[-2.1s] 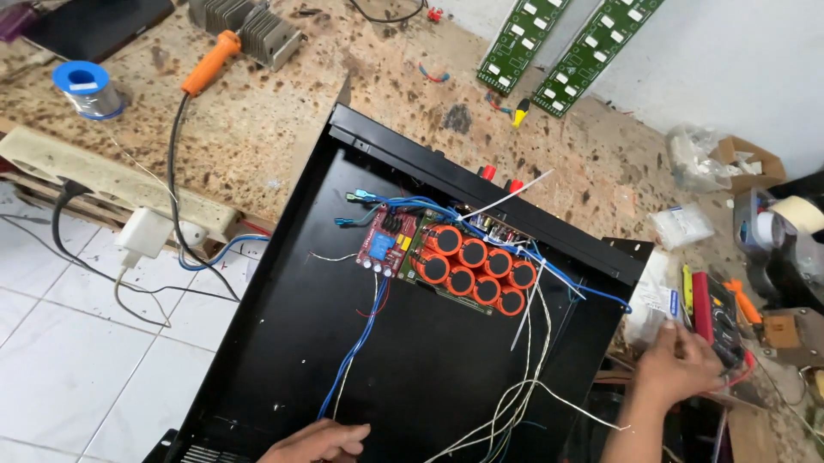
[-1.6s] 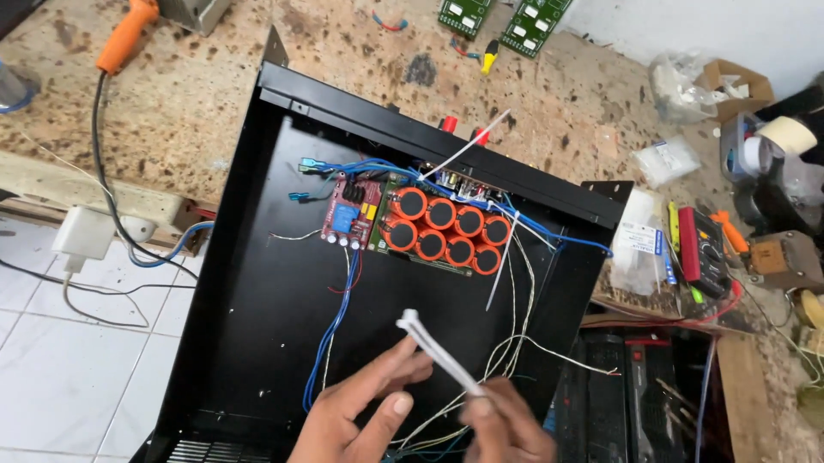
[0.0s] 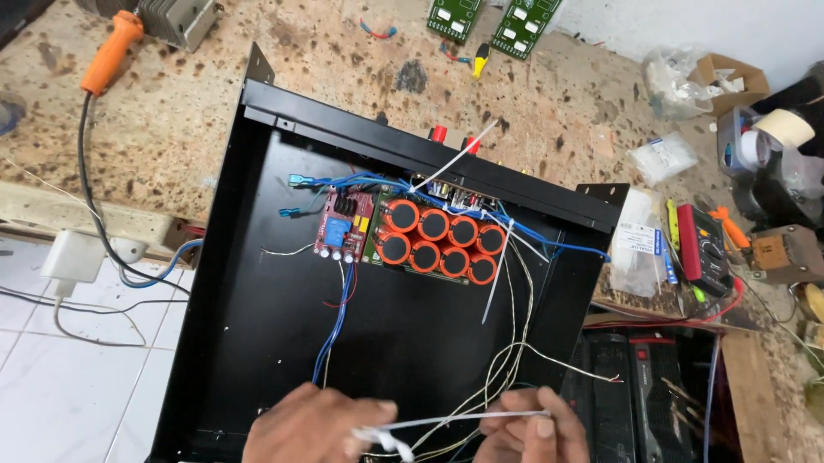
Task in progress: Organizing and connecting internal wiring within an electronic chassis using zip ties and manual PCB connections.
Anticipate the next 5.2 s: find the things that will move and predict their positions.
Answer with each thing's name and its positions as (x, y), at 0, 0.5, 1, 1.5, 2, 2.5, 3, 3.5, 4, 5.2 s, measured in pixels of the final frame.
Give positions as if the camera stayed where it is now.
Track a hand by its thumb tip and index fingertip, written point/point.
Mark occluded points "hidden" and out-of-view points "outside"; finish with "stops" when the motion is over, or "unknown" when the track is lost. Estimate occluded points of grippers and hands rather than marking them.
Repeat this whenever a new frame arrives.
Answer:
white zip tie: (463, 417) (474, 407) (510, 365) (504, 294) (481, 255) (470, 267) (447, 179) (440, 169) (453, 170) (428, 185)
white zip tie: (390, 442) (374, 436) (352, 428) (378, 394) stops
bundle of blue wires with spade connectors: (438, 203) (438, 203) (438, 203) (418, 198) (419, 198) (420, 198) (393, 189) (396, 192) (404, 191) (414, 202)
right hand: (541, 422)/(544, 392) (549, 421)/(552, 390) (599, 399)/(601, 374) (584, 336)/(587, 302) (540, 300)/(553, 273) (525, 275)/(538, 251) (394, 191)/(393, 173) (405, 193)/(399, 188) (412, 189)/(405, 187) (487, 213)/(508, 200)

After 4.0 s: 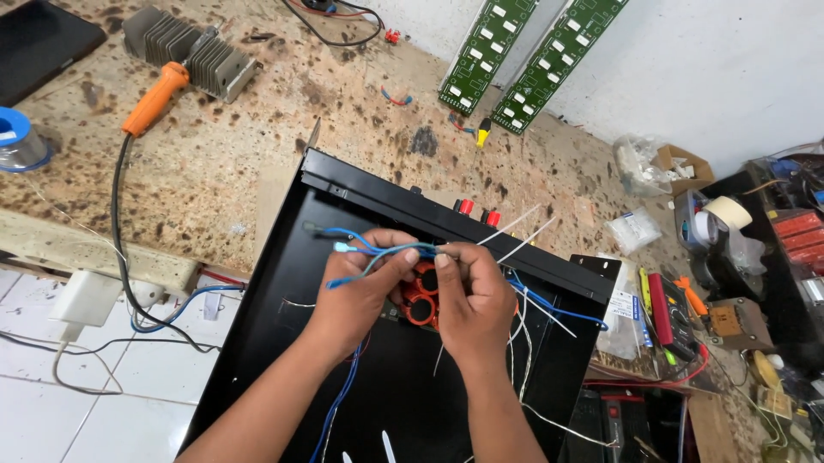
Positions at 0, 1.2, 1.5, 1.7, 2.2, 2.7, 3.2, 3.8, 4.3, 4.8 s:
white zip tie: (487, 239) (479, 256) (440, 257) (429, 254) (410, 266) (423, 253) (425, 254) (430, 254) (423, 249) (423, 258)
bundle of blue wires with spade connectors: (431, 250) (444, 262) (432, 260) (426, 259) (424, 259) (451, 259) stops
left hand: (417, 256)/(415, 248) (396, 256)/(407, 247) (395, 261)/(408, 251) (395, 260)/(404, 252) (408, 288)/(410, 289) (420, 287)/(420, 274) (415, 282)/(417, 273) (415, 286)/(420, 280) (414, 285)/(420, 277) (419, 287)/(420, 307)
right hand: (449, 253)/(440, 250) (532, 287)/(552, 277) (481, 255)/(488, 244) (464, 255)/(469, 244) (449, 267)/(450, 251) (443, 268)/(439, 260) (446, 274)/(439, 267) (444, 281)/(443, 276) (423, 287)/(429, 280) (426, 294)/(426, 296)

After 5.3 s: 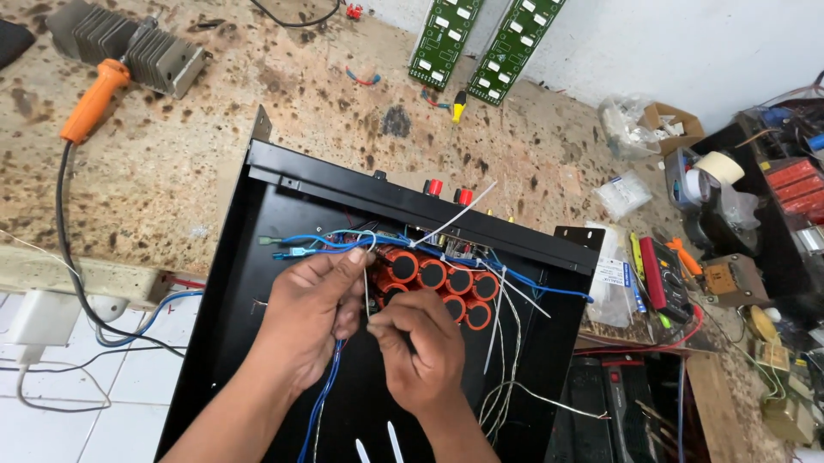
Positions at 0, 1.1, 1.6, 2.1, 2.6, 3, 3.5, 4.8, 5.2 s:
white zip tie: (367, 277) (365, 283) (356, 280) (361, 285) (372, 274) (362, 279) (362, 295) hidden (377, 281)
left hand: (360, 250)/(371, 264) (358, 231)/(368, 221) (359, 236)/(363, 213) (366, 245)/(370, 263) (366, 244)/(375, 265) (360, 242)/(372, 259) (369, 235)/(375, 228) (378, 241)/(371, 228) (358, 243)/(361, 242)
right hand: (375, 319)/(375, 320) (382, 336)/(380, 335) (359, 333)/(351, 335) (356, 334)/(350, 298) (396, 300)/(361, 287) (378, 299)/(361, 314) (416, 298)/(418, 279) unknown

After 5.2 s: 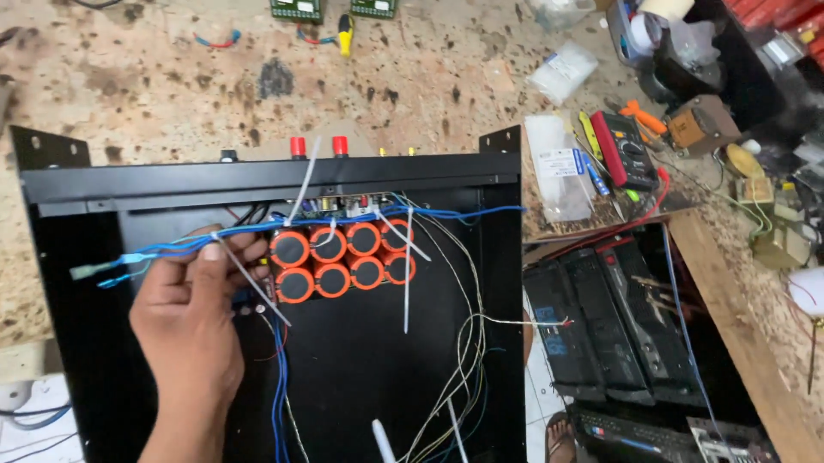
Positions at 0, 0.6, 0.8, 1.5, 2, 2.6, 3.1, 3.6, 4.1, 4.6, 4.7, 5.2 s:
white zip tie: hidden (537, 362) (481, 303) (536, 297) (497, 242) (508, 244) (501, 240) (537, 270) (504, 264) (478, 266) (467, 265) (502, 265)
bundle of blue wires with spade connectors: (309, 221) (331, 225) (331, 225) (325, 226) (318, 226) (324, 225) (322, 226) (323, 227) (322, 227) (314, 226) stops
left hand: (215, 244)/(224, 241) (197, 370)/(192, 326) (422, 278)/(435, 263) (445, 224)/(459, 222) (442, 232)/(437, 230) (458, 234)/(447, 229) (454, 237)/(439, 235) (453, 225)/(458, 214) (450, 221)/(463, 202) (425, 228)/(453, 177) (423, 228)/(449, 173) (448, 222)/(452, 211)

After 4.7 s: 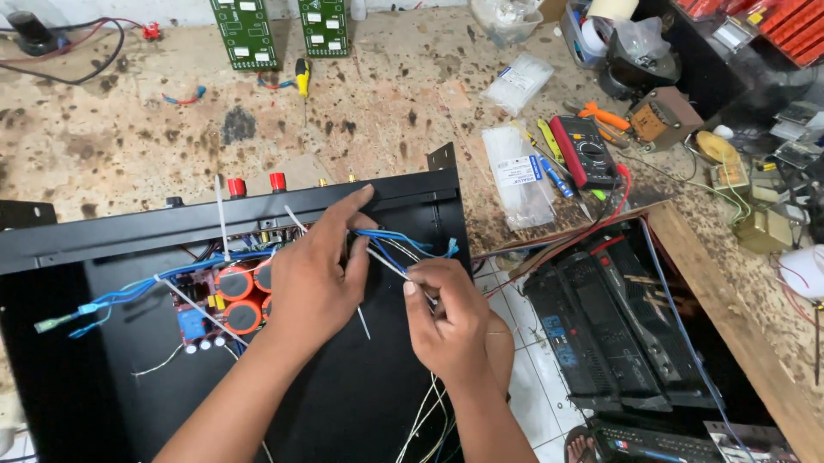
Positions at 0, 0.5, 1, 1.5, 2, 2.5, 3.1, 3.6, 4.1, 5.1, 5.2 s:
white zip tie: (406, 275) (437, 272) (405, 247) (400, 253) (399, 266) (403, 277) (407, 278) (413, 278) (409, 271) (387, 309) (385, 309)
left hand: (357, 244)/(370, 191) (380, 236)/(385, 225) (390, 237)/(391, 232) (392, 242)/(395, 233) (383, 247)/(381, 247) (387, 255)/(394, 260) (395, 252)/(395, 256) (404, 267)/(410, 269) (399, 295)/(406, 323) (395, 261)/(411, 275) (395, 264)/(411, 277)
right hand: (414, 278)/(410, 274) (439, 273)/(435, 271) (417, 267)/(412, 261) (407, 268)/(400, 258) (408, 305)/(410, 280) (420, 296)/(427, 283) (410, 300)/(426, 279) (410, 289)/(420, 278) (408, 301)/(413, 296) (447, 309)/(444, 291) (443, 284)/(454, 258)

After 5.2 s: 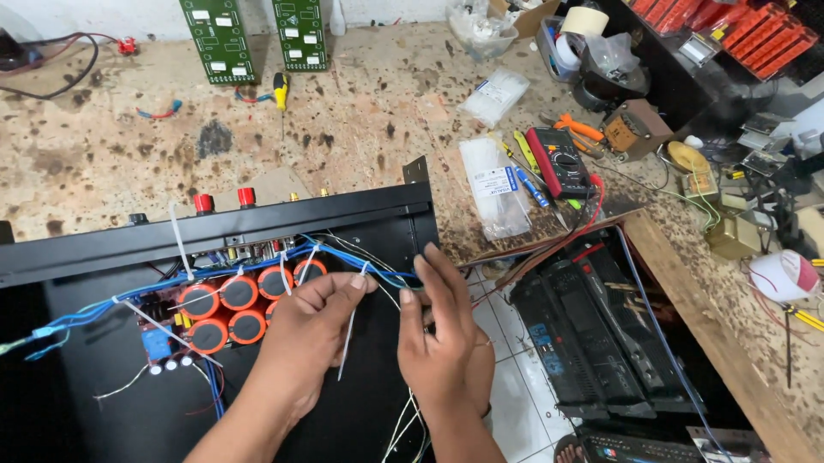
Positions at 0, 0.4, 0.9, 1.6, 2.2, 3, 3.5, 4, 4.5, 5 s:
white zip tie: (350, 322) (357, 319) (361, 315) (363, 315) (359, 312) (358, 301) (361, 302) (360, 296) (360, 297) (354, 307)
left hand: (360, 275)/(377, 288) (361, 278)/(372, 299) (360, 279)/(374, 300) (364, 288)/(351, 317) (363, 286)/(359, 314) (357, 271)/(374, 293) (363, 274)/(377, 274) (358, 265)/(376, 273) (359, 257)/(375, 270) (363, 255)/(378, 262)
right hand: (408, 295)/(418, 268) (394, 296)/(390, 280) (385, 290)/(373, 288) (385, 288)/(379, 281) (382, 296)/(378, 278) (395, 300)/(399, 290) (364, 316)/(356, 309) (365, 322)/(357, 310) (372, 323)/(361, 321) (394, 326)/(377, 338)

